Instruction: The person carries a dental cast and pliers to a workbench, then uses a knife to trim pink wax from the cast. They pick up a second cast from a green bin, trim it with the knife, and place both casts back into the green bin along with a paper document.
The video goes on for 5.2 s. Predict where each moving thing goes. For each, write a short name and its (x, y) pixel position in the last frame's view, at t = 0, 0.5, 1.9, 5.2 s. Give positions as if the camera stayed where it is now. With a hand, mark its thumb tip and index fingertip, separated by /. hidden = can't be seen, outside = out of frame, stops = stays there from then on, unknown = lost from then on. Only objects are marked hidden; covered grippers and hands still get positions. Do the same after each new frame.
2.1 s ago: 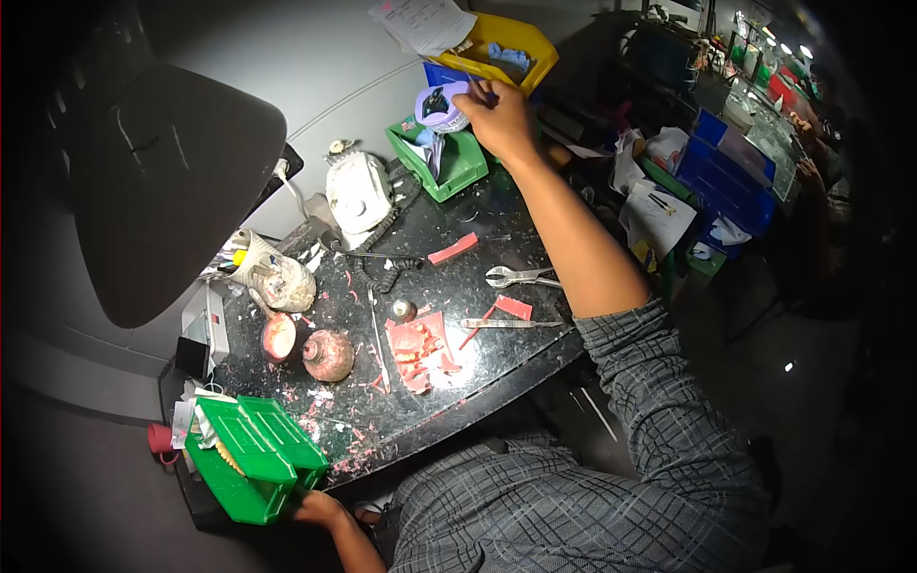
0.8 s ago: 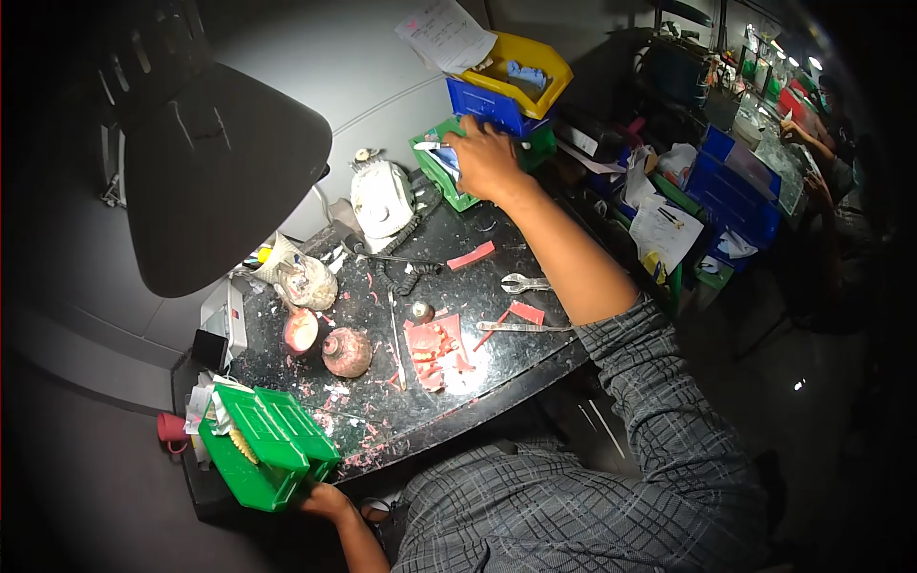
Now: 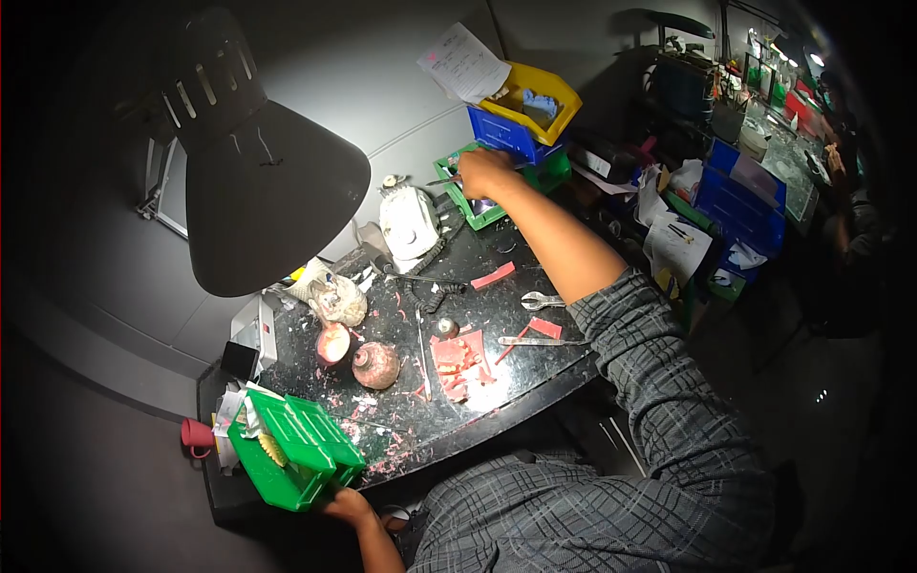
green bin with dental casts and folded slip: (277, 451) (278, 451) (281, 450) (344, 427)
green bin with dental casts and large paper form: (331, 440) (329, 438) (330, 436) (417, 432)
purple plastic container: (483, 203) (483, 203) (458, 147) (459, 171)
folded white paper: (460, 178) (453, 152) (476, 191) (476, 191)
left hand: (319, 472)/(307, 465) (321, 473)/(308, 468) (319, 470)/(305, 465) (338, 461)/(328, 445)
right hand: (469, 185)/(467, 174) (473, 146)/(477, 143) (465, 107)/(458, 122) (502, 182)/(506, 177)

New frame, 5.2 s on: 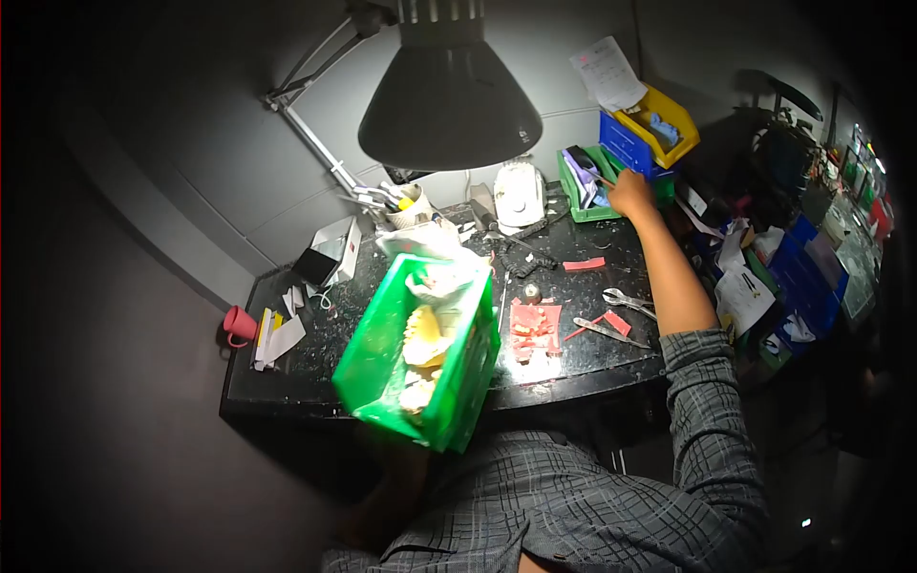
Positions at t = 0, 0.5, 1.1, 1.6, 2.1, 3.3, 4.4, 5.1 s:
green bin with dental casts and folded slip: (413, 348) (485, 332) (563, 299) (575, 291) (556, 315) (509, 338) (307, 372) (291, 365)
green bin with dental casts and large paper form: (477, 375) (438, 305) (475, 356) (469, 353) (471, 369) (335, 374) (376, 389) (343, 383)
dark-handled wax knife: (603, 180) (590, 235) (637, 216) (648, 208) (608, 221) (567, 257) (309, 295) (372, 310)
left hand: (394, 378)/(389, 361) (425, 370)/(422, 351) (439, 375)/(431, 352) (430, 369)/(423, 345) (441, 369)/(433, 345) (280, 372)/(283, 337) (344, 409)/(334, 401) (315, 416)/(309, 409)
right hand: (613, 187)/(618, 184) (551, 245)/(567, 249) (592, 245)/(568, 221) (603, 233)/(579, 215) (574, 262)/(549, 255) (523, 290)/(522, 260) (320, 316)/(338, 319) (380, 317)/(395, 309)

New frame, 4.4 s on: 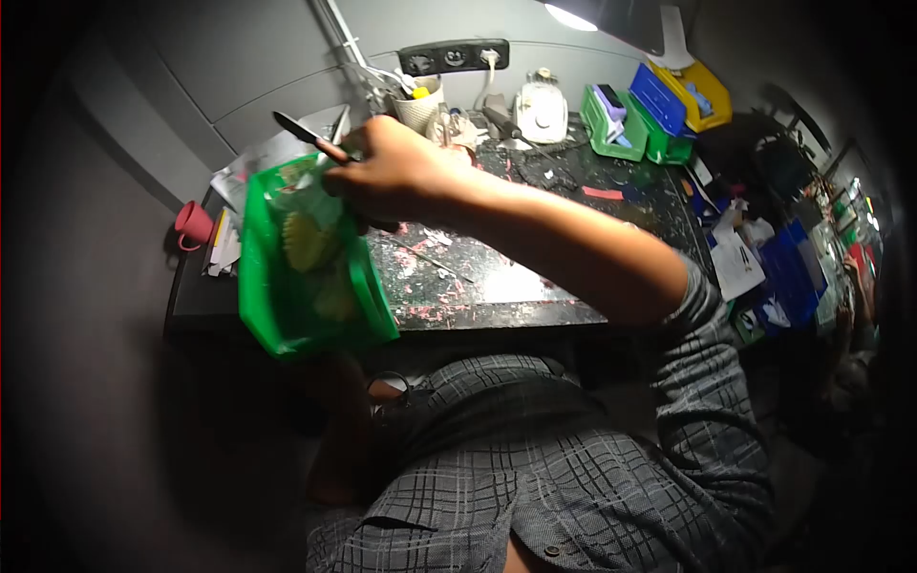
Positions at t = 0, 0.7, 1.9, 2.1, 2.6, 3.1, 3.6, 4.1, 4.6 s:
green bin with dental casts and folded slip: (304, 258) (256, 265) (234, 271) (244, 265) (257, 262) (237, 261) (397, 254) (485, 232) (527, 181)
green bin with dental casts and large paper form: (372, 294) (324, 287) (303, 278) (315, 272) (327, 272) (317, 276) (492, 288) (561, 268) (585, 235)
dark-handled wax knife: (327, 148) (378, 196) (605, 232) (590, 268) (579, 264) (633, 248) (611, 295) (570, 366) hidden
left hand: (324, 321)/(309, 311) (282, 331)/(274, 323) (257, 314)/(246, 307) (262, 306)/(253, 301) (270, 303)/(267, 300) (258, 317)/(252, 312) (452, 326)/(444, 310) (479, 293)/(468, 283) (507, 237)/(494, 223)
right hand: (338, 178)/(359, 186) (388, 205)/(405, 199) (590, 239)/(597, 231) (579, 274)/(592, 258) (571, 270)/(579, 245) (620, 241)/(626, 232) (606, 294)/(592, 266) (557, 345)/(585, 248) (622, 115)/(628, 130)

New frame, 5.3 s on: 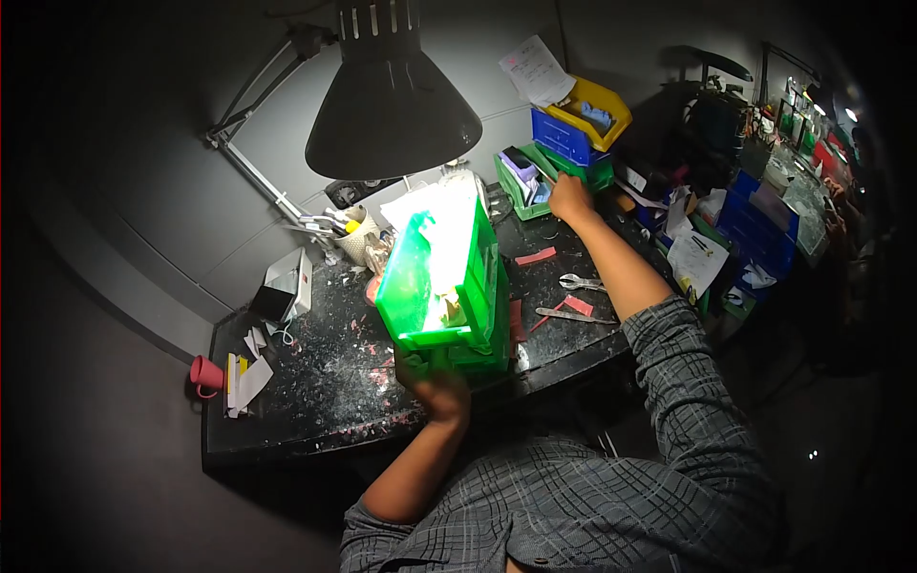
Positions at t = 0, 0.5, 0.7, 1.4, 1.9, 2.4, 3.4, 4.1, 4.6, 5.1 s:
green bin with dental casts and folded slip: (434, 276) (454, 253) (453, 252) (442, 260) (442, 262) (490, 208) (556, 202) stops
green bin with dental casts and large paper form: (490, 322) (506, 308) (505, 301) (497, 307) (499, 308) (514, 274) (563, 242) (544, 232) (567, 233) (563, 233)
pale green bin: (526, 183) (538, 191) (539, 191) (528, 177) (527, 175) (602, 188) (573, 151) (559, 150) stops
left hand: (443, 335)/(422, 320) (458, 310)/(436, 295) (462, 304)/(437, 289) (453, 312)/(431, 300) (453, 314)/(430, 301) (488, 271)/(474, 235) (501, 218)/(498, 208) (563, 208)/(543, 217) (562, 214)/(546, 221) (487, 176)/(431, 156)
right hand: (556, 188)/(562, 181) (571, 195)/(577, 190) (569, 193)/(574, 191) (562, 172)/(563, 169) (560, 172)/(560, 164) (653, 181)/(659, 182) (612, 155)/(620, 158) (591, 150)/(609, 177) (593, 150)/(607, 170) (593, 149)/(610, 177)

